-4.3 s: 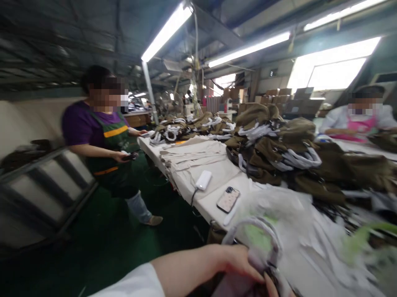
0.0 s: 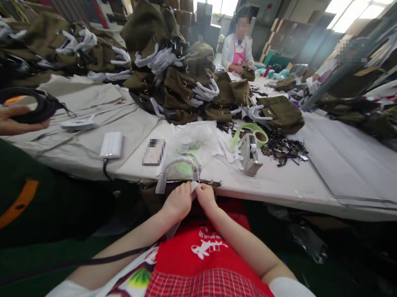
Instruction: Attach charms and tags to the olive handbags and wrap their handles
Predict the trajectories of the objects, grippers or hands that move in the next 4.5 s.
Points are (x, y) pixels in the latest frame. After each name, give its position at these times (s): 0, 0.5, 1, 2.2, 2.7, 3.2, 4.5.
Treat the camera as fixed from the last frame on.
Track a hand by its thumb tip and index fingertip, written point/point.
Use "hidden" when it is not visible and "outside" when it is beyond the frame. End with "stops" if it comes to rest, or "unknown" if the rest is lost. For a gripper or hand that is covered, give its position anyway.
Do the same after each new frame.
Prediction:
white wrapping sheet: (183, 206) (180, 210) (178, 214) (180, 207) stops
left hand: (189, 191)/(190, 184) (192, 194)/(193, 186) (195, 195)/(195, 201) (199, 192)/(198, 194) unknown

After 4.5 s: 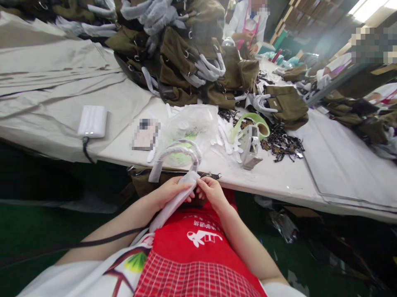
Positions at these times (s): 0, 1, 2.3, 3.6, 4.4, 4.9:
white wrapping sheet: (175, 201) (167, 203) (175, 187) (177, 194) (183, 191) (181, 192)
left hand: (194, 185)/(195, 187) (188, 177)/(187, 195) (166, 208)/(178, 184) (189, 186)/(188, 187) (194, 187)/(191, 187) (190, 190)/(190, 188)
right hand: (196, 180)/(198, 188) (186, 186)/(187, 191) (178, 186)/(175, 190) (260, 152)/(258, 155) (222, 178)/(222, 183) (186, 186)/(195, 193)

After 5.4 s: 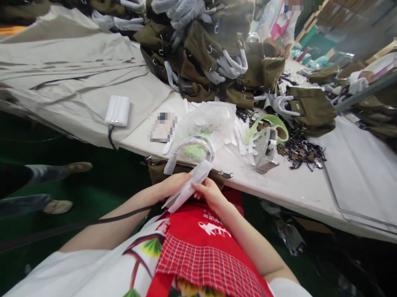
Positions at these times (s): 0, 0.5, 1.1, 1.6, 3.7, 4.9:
white wrapping sheet: (188, 186) (177, 176) (180, 182) (188, 183) (198, 186) (201, 178)
left hand: (194, 173)/(194, 185) (167, 183)/(169, 170) (164, 191)/(166, 193) (182, 197)/(184, 191) (198, 204)/(198, 196) (203, 192)/(202, 191)
right hand: (193, 183)/(195, 184) (174, 177)/(174, 178) (181, 178)/(179, 183) (188, 176)/(189, 181) (261, 173)/(257, 176) (199, 190)/(196, 195)

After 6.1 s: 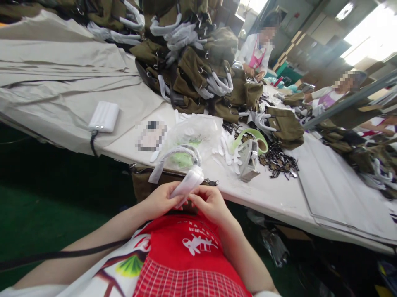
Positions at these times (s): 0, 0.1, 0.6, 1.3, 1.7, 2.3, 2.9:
white wrapping sheet: (187, 186) (187, 185) (185, 186) (174, 199) (172, 199) (199, 200) (191, 210)
right hand: (190, 197)/(189, 204) (187, 195)/(187, 204) (183, 197)/(189, 199) (208, 194)/(209, 197) (197, 201)/(197, 203) (195, 208)/(194, 204) (189, 221)/(190, 228)

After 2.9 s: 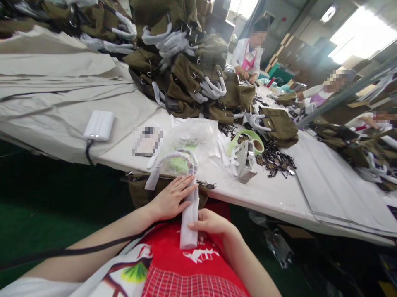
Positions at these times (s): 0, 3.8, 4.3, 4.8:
olive handbag with wrapped handles: (278, 125) (280, 119) (288, 116) (260, 141)
right hand: (188, 226)/(190, 233) (266, 133)/(270, 130) (281, 109)/(279, 114) (332, 116)/(325, 109)

